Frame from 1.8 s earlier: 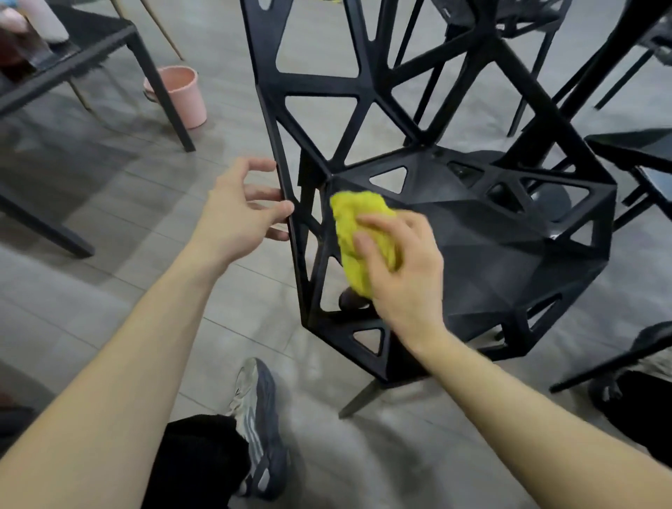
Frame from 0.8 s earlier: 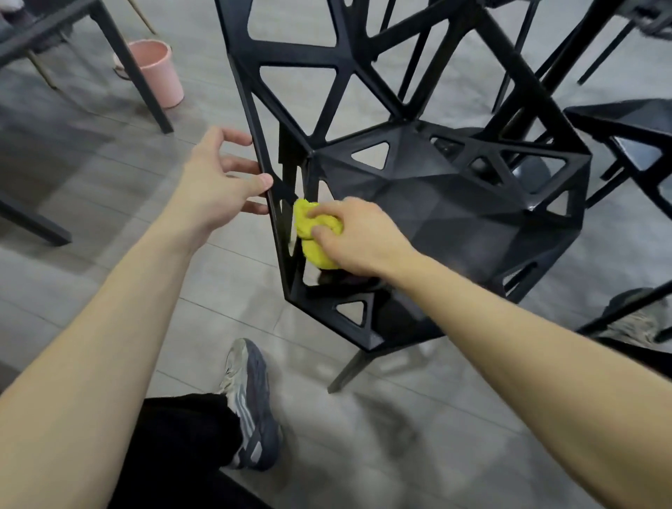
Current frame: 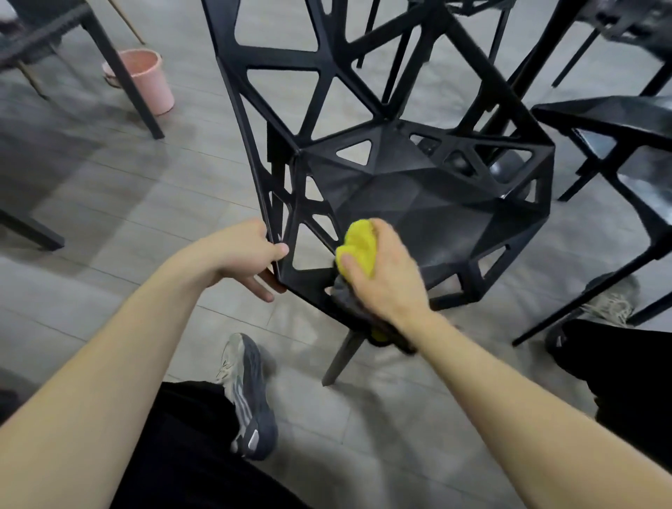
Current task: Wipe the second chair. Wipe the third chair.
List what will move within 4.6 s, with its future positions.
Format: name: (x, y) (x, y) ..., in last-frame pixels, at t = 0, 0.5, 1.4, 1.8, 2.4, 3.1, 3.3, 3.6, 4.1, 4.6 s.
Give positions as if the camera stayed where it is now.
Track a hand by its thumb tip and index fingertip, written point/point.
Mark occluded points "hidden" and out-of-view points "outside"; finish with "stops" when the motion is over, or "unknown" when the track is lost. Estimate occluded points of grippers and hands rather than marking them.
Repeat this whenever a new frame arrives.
yellow and grey cleaning cloth: (357, 262) (391, 192) (346, 149) (401, 145) (359, 251) (426, 250) (409, 292) (454, 257) (543, 217) (577, 233)
black geometric lattice chair: (388, 194) (381, 186) (380, 179) (380, 182) (386, 188) (331, 211) (312, 216) (307, 190) (354, 121) (362, 87)
left hand: (282, 244)/(288, 252) (265, 158)/(251, 146) (246, 155)/(252, 141) (245, 156)/(252, 144) (255, 145)/(265, 170) (192, 209)/(211, 231) (188, 264)/(217, 277) (214, 223)/(236, 236) (363, 135)/(353, 148) (420, 116)/(399, 131)
right hand: (345, 250)/(367, 221) (397, 171)/(407, 159) (337, 159)/(335, 136) (398, 160)/(396, 128) (353, 268)/(349, 221) (416, 262)/(417, 222) (405, 311)/(386, 264) (454, 266)/(435, 226) (542, 225)/(531, 178) (569, 240)/(567, 212)

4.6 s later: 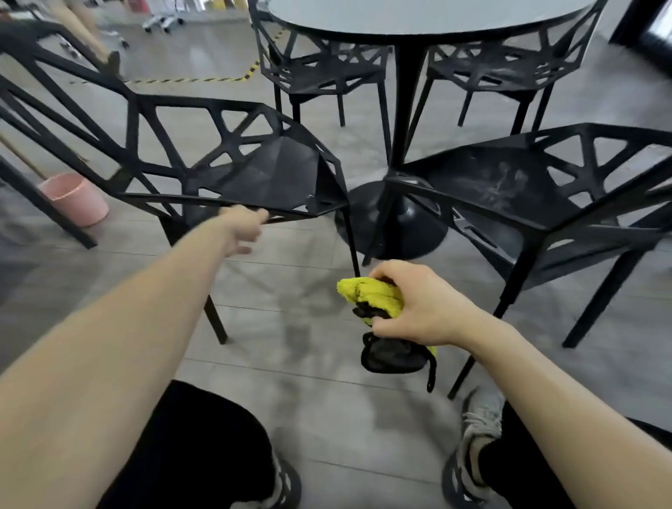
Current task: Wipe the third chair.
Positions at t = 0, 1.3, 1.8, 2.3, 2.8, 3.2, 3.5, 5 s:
yellow and grey cleaning cloth: (382, 313) (386, 299) (373, 282) (435, 230) (495, 273) (524, 356) (458, 438) (492, 484)
black geometric lattice chair: (525, 194) (525, 194) (525, 194) (532, 197) (609, 218) (615, 264) (599, 305) (593, 308)
left hand: (264, 209)/(258, 221) (358, 286)/(357, 266) (361, 272)/(372, 257) (415, 208)/(449, 186) (488, 237)/(520, 223) (523, 321)/(564, 311) (467, 370)/(487, 355) (489, 430)/(523, 400)
right hand: (374, 323)/(371, 293) (396, 286)/(409, 275) (486, 320)/(508, 307) (522, 247)/(534, 260) outside/(662, 312) (651, 298)/outside (559, 390)/(645, 404) (618, 408)/(650, 377)

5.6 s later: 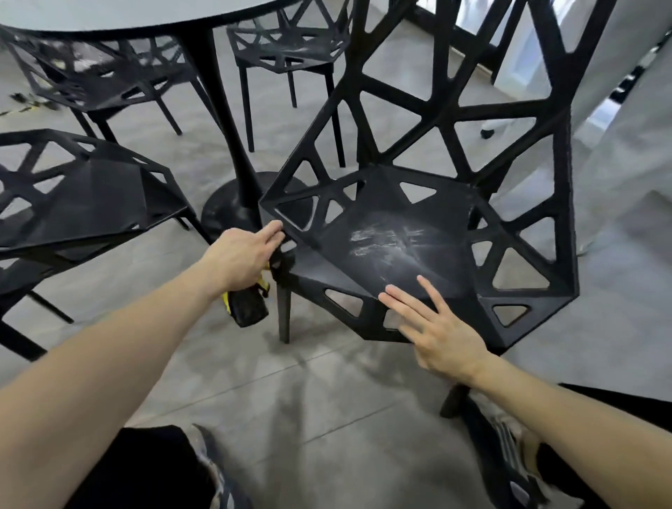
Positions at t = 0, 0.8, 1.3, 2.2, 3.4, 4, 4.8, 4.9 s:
yellow and grey cleaning cloth: (246, 299) (213, 423) (162, 450) (362, 304) (265, 368) (286, 314) (269, 260) (268, 256)
black geometric lattice chair: (404, 226) (339, 262) (324, 267) stops
left hand: (255, 259)/(279, 230) (200, 383)/(226, 355) (149, 417)/(184, 367) (300, 330)/(303, 312) (215, 338)/(203, 352) (174, 300)/(186, 265) (174, 295)/(143, 248) (173, 297)/(143, 248)
right hand: (419, 332)/(408, 328) (395, 384)/(390, 369) (238, 444)/(227, 326) (392, 350)/(393, 320) (228, 393)/(254, 338) (262, 319)/(281, 277) (252, 257)/(263, 232) (248, 251)/(260, 228)

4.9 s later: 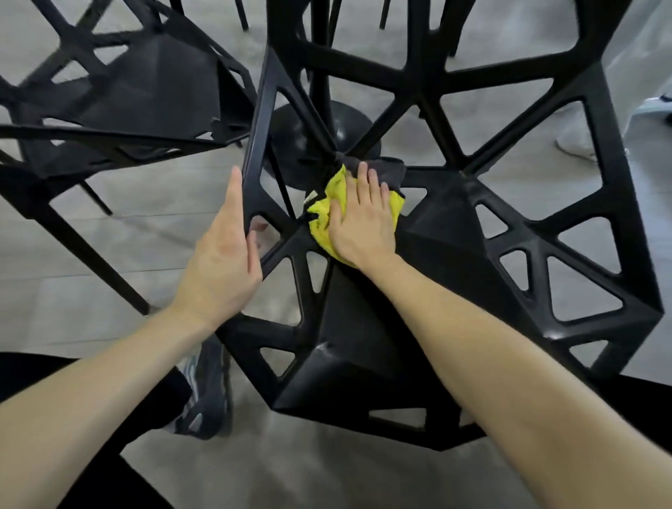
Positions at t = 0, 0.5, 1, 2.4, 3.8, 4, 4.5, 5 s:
yellow and grey cleaning cloth: (352, 210) (334, 272) (318, 298) (298, 337) (362, 363) (297, 349) (392, 337) (487, 328)
black geometric lattice chair: (415, 236) (415, 236) (415, 236) (415, 236) (406, 271) (412, 269) (421, 260) (435, 244)
left hand: (251, 235)/(232, 169) (250, 236)/(232, 173) (251, 231)/(233, 168) (227, 259)/(232, 232) (229, 281)/(236, 309) (241, 296)/(240, 306) (276, 294)/(220, 263) (375, 300)/(365, 282)
right hand: (334, 200)/(350, 175) (309, 279)/(325, 244) (300, 319)/(318, 273) (274, 356)/(297, 303) (319, 397)/(365, 331) (266, 396)/(288, 327) (347, 365)/(376, 309) (456, 329)/(472, 294)

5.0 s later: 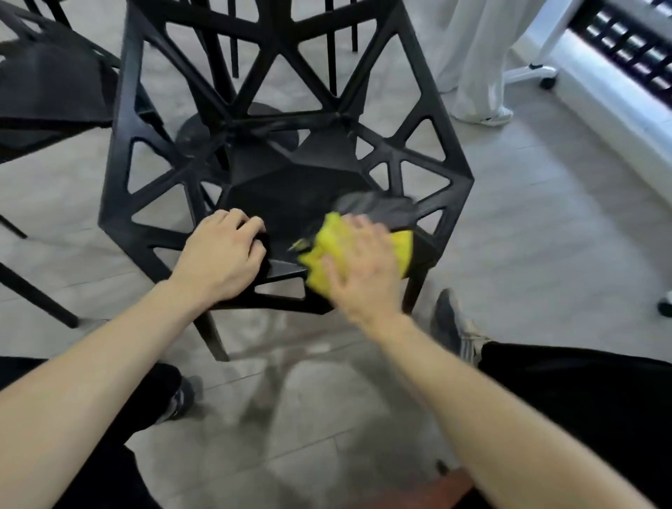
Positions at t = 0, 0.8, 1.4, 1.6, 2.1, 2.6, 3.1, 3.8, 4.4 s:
yellow and grey cleaning cloth: (357, 244) (397, 237) (401, 221) (414, 225) (407, 234) (426, 218) (350, 243) (399, 205) (422, 187)
black geometric lattice chair: (289, 173) (284, 198) stops
left hand: (258, 238)/(256, 230) (275, 251)/(283, 224) (276, 258)/(284, 232) (302, 248)/(303, 233) (362, 205)/(353, 199) (355, 104)/(341, 107) (288, 134)/(302, 148) (403, 126)/(402, 126) (318, 186)/(308, 170)
right hand: (329, 248)/(342, 219) (391, 253)/(381, 224) (395, 239)/(398, 203) (456, 267)/(456, 240) (426, 238)/(474, 218) (462, 207)/(492, 186) (475, 186)/(473, 216) (515, 193)/(513, 171) (423, 169)/(445, 174)

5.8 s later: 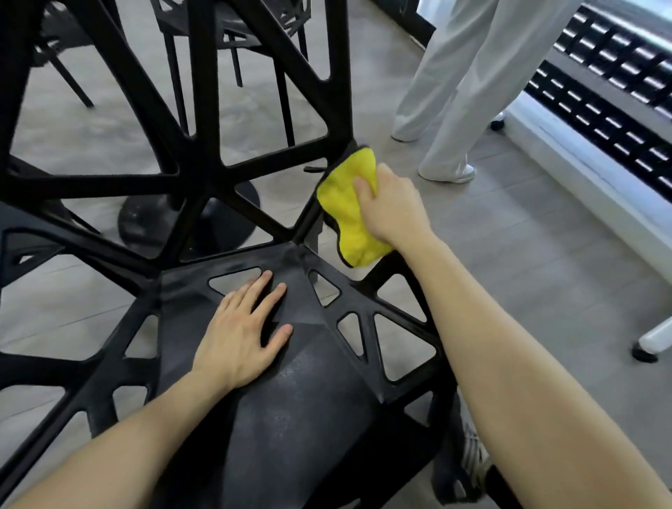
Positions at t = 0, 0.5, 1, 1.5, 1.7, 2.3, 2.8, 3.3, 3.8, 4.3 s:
yellow and grey cleaning cloth: (352, 207) (356, 217) (441, 300) (308, 240) (360, 171) (312, 252) (297, 259) (275, 267) (333, 271) (377, 310)
left hand: (288, 324)/(280, 283) (289, 323)/(280, 281) (299, 339)/(294, 300) (259, 385)/(230, 297) (259, 387)/(229, 299) (262, 388)/(233, 300) (262, 388)/(232, 299) (251, 397)/(196, 312) (252, 395)/(209, 313) (254, 396)/(216, 311)
right hand: (359, 181)/(376, 194) (362, 194)/(380, 201) (449, 271)/(467, 273) (328, 262)/(320, 253) (385, 177)/(386, 139) (315, 268)/(308, 245) (284, 271)/(280, 257) (277, 281)/(262, 268) (344, 289)/(334, 277) (367, 328)/(367, 315)

